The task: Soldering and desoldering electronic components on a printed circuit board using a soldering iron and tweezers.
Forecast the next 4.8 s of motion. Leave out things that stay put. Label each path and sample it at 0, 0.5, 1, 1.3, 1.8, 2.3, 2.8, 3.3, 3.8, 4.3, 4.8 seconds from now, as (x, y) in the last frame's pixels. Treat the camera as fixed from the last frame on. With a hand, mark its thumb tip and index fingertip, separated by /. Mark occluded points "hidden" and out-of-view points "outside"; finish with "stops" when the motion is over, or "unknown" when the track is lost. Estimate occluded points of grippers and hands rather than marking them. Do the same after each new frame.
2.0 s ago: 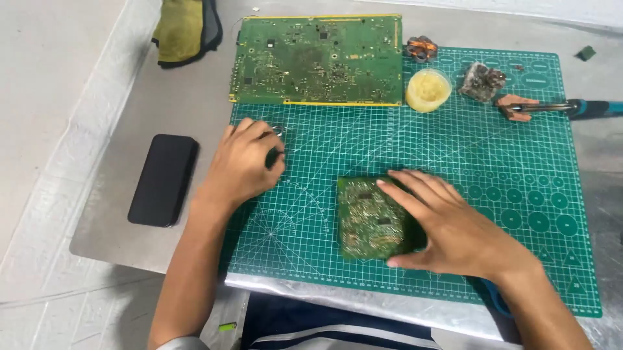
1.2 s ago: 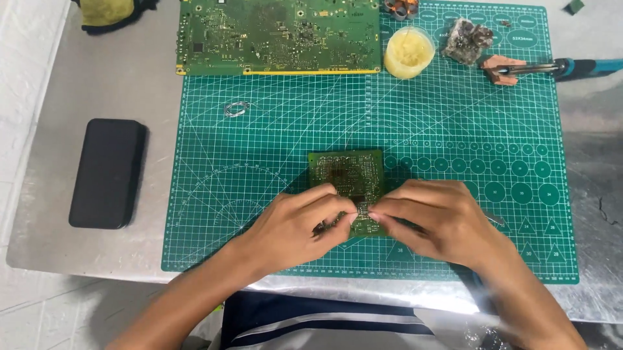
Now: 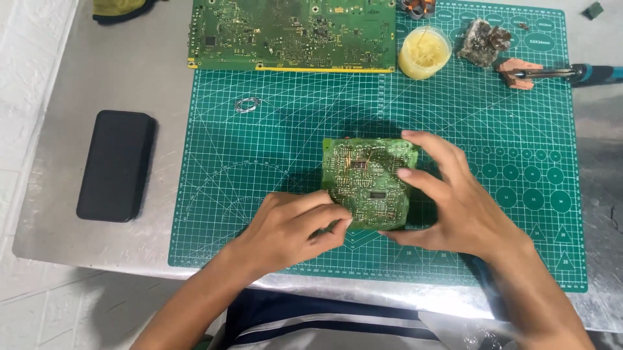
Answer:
left hand: (343, 215)/(345, 220) (340, 208)/(339, 222) (345, 218)/(344, 217) (343, 216)/(345, 215) (338, 209)/(341, 208) (337, 201)/(343, 211) (339, 200)/(346, 209) (341, 201)/(344, 212) (334, 200)/(338, 209) (331, 194)/(331, 197) (294, 176)/(300, 176)
right hand: (387, 237)/(396, 171) (386, 237)/(415, 195) (383, 237)/(416, 197) (384, 238)/(412, 197) (384, 233)/(413, 192) (383, 231)/(412, 191) (381, 234)/(406, 196) (380, 235)/(403, 194) (376, 241)/(381, 176) (411, 236)/(408, 153) outside/(609, 138)

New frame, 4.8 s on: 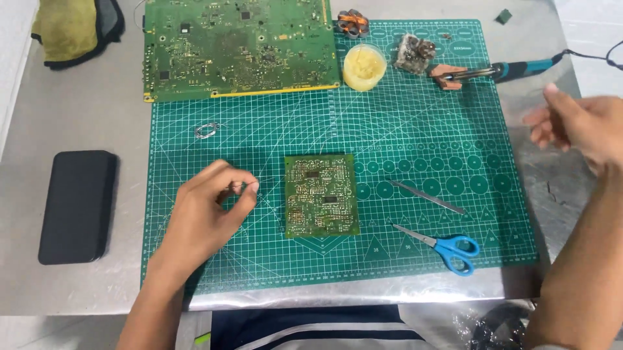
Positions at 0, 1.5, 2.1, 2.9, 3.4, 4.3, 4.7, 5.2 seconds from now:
teal soldering iron: (499, 71) (428, 151) (424, 153) (424, 155) (425, 156) (502, 118) (515, 116) (510, 117)
small coil of solder wire: (237, 188) hidden hidden hidden hidden hidden (205, 168) (205, 168)
left hand: (254, 189)/(259, 189) (299, 198)/(292, 210) (301, 198)/(295, 208) (301, 199)/(296, 208) (299, 197)/(295, 209) (237, 136)/(234, 142) (332, 129)/(330, 141) (285, 86)/(286, 95)
right hand: (547, 87)/(528, 122) (414, 133)/(414, 140) (408, 136)/(411, 144) (408, 137)/(410, 146) (412, 138)/(414, 149) (533, 105)/(515, 103) (550, 92)/(535, 102) (541, 95)/(526, 103)

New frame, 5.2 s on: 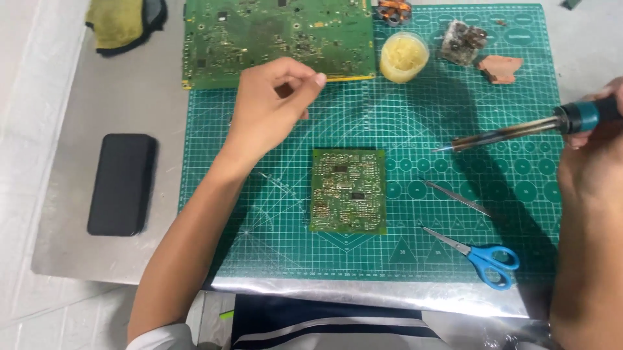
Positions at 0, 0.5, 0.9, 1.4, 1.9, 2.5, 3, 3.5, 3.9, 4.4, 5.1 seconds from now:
teal soldering iron: (574, 118) (554, 122) (509, 138) (498, 139) (485, 143) (468, 149) stops
left hand: (320, 77)/(320, 86) (268, 152)/(273, 136) (257, 166)/(258, 171) (309, 221)/(311, 220) (317, 208)/(323, 198) (316, 209)/(313, 209) stops
right hand: (619, 94)/(597, 102) (598, 110)/(573, 106) (536, 111)/(531, 119) (522, 112)/(515, 118) (501, 117)/(492, 125) (459, 132)/(456, 143) (455, 133)/(452, 145) stops

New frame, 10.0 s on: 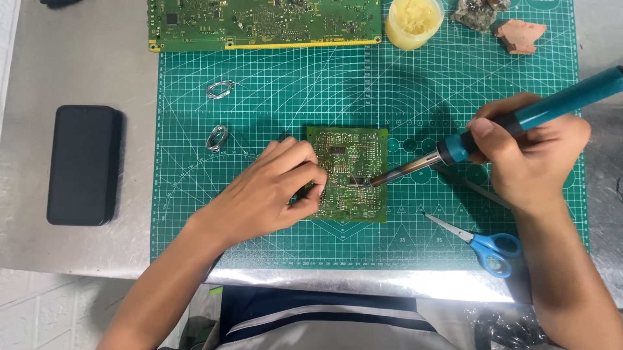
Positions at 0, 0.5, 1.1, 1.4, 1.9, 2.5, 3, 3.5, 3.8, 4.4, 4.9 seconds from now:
left hand: (318, 193)/(312, 196) (318, 193)/(312, 196) (317, 194)/(313, 195) (317, 194)/(311, 197) (319, 194)/(318, 189) (239, 215)/(236, 233) (244, 190)/(261, 143) (259, 209)/(264, 191) (248, 220)/(247, 175) (181, 200)/(188, 188) (207, 160)/(223, 154)
right hand: (476, 114)/(472, 127) (477, 115)/(474, 128) (476, 115)/(472, 128) (477, 115)/(474, 130) (488, 109)/(483, 132) (500, 106)/(491, 123) (502, 109)/(493, 118) (501, 108)/(492, 119) (502, 108)/(494, 116) stops

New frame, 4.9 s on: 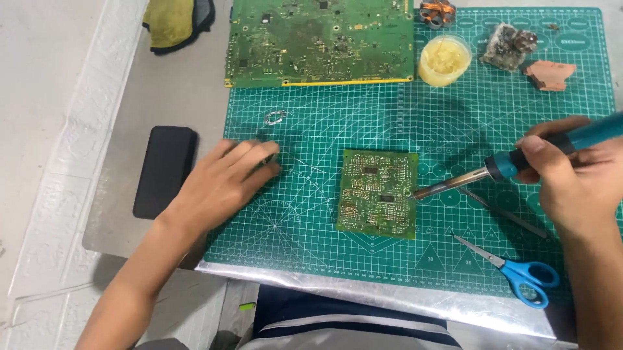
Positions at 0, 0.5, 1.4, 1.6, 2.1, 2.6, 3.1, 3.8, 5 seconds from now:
left hand: (262, 169)/(276, 165) (235, 180)/(276, 170) (277, 208)/(288, 193) (263, 209)/(274, 195) (300, 197)/(308, 182) (314, 229)/(315, 221) (309, 241)/(311, 240) (360, 204)/(358, 208) (363, 208)/(364, 210)
right hand: (526, 134)/(520, 142) (525, 137)/(521, 143) (527, 134)/(523, 142) (527, 135)/(523, 141) (530, 134)/(522, 139) (529, 137)/(524, 140) (526, 135)/(520, 145) (520, 138)/(515, 152) (507, 140)/(503, 153)

